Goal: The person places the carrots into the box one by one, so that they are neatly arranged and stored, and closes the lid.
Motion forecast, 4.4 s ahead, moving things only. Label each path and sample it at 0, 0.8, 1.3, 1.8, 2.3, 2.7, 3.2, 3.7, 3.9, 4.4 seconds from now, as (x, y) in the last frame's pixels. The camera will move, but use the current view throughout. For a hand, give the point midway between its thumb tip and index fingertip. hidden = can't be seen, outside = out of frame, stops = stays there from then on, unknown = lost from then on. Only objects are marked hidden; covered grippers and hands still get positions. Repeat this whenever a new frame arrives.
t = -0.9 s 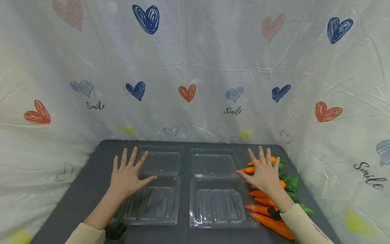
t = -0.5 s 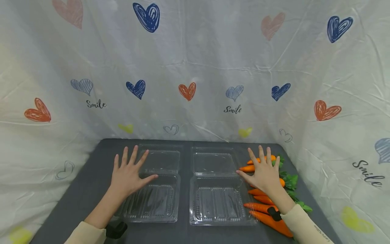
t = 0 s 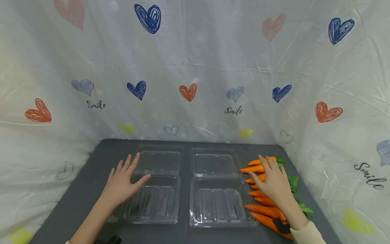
orange toy carrot: (270, 223) (270, 223) (276, 226) (287, 225) (275, 197) (231, 175) (180, 170) (150, 180) (149, 182) (150, 187)
left hand: (143, 165) (116, 195) (123, 201) stops
right hand: (254, 165) (288, 222) (286, 228) (302, 225) (282, 201) (238, 180) (186, 174) (156, 179) (155, 182) (156, 184)

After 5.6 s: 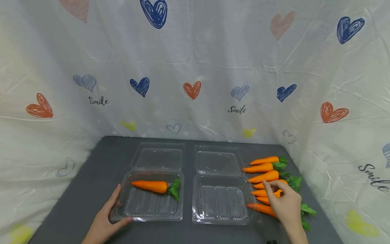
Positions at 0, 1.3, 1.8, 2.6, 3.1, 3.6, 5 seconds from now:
orange toy carrot: (266, 209) (275, 211) (272, 212) (281, 201) (260, 182) (210, 170) (151, 197)
right hand: (264, 186) (290, 217) (282, 216) (292, 207) (269, 188) (218, 176) (160, 198)

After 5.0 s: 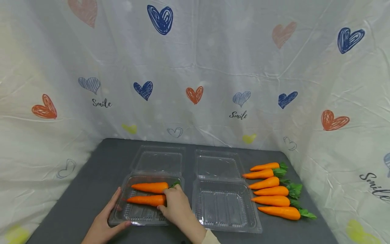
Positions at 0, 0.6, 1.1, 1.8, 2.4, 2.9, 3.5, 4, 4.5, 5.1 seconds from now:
orange toy carrot: (284, 212) (284, 212) (284, 212) (284, 212) (281, 214) (282, 212) (278, 191) (221, 177) (175, 184) (151, 196)
right hand: (159, 202) (189, 193) (264, 200) (297, 218) (289, 217) (291, 217) (283, 195) (228, 183) (182, 187) (157, 197)

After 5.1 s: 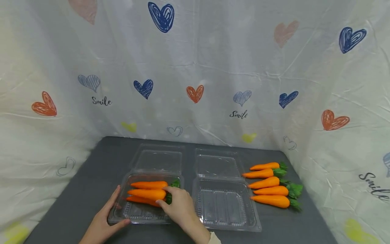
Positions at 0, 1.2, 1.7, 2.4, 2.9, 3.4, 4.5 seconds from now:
orange toy carrot: (151, 195) (146, 212) stops
orange toy carrot: (275, 201) (275, 201) (275, 201) (274, 200) (277, 201) (278, 202) (235, 179)
right hand: (157, 195) (167, 197) (231, 187) (280, 193) (280, 201) (283, 203) (238, 181)

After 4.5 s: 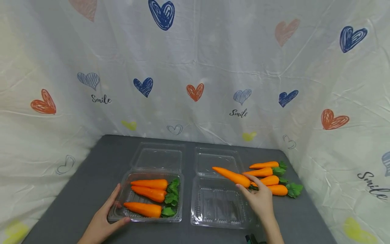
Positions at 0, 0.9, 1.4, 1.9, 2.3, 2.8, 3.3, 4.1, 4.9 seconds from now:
clear plastic clamshell box: (152, 186) (152, 186) (152, 186) (152, 186) (152, 186) (153, 187) (152, 185) (148, 197) (146, 200)
orange toy carrot: (235, 178) (151, 196) (145, 200) stops
left hand: (125, 199) (124, 199) (124, 200) (108, 190) (115, 169) (125, 172) (125, 172) (120, 177) (110, 201)
right hand: (238, 180) (155, 197) (148, 200) (181, 176) (184, 171) (182, 174) (181, 173) (180, 181) (178, 204)

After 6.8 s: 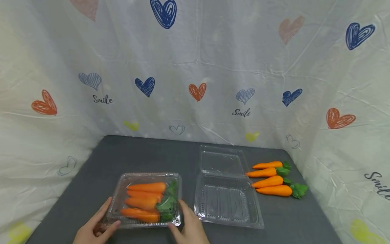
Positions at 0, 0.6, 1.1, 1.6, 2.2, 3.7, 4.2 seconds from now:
clear plastic clamshell box: (147, 199) (130, 166) (127, 159) stops
orange toy carrot: (151, 187) (136, 160) (133, 154) stops
orange toy carrot: (147, 195) (132, 165) (128, 158) stops
orange toy carrot: (144, 216) (129, 180) (125, 172) stops
orange toy carrot: (144, 203) (129, 170) (126, 163) stops
left hand: (113, 207) (103, 174) (101, 166) (82, 168) (88, 165) (181, 199) (200, 205)
right hand: (171, 210) (151, 178) (148, 169) (164, 182) (153, 180) (270, 178) (282, 185)

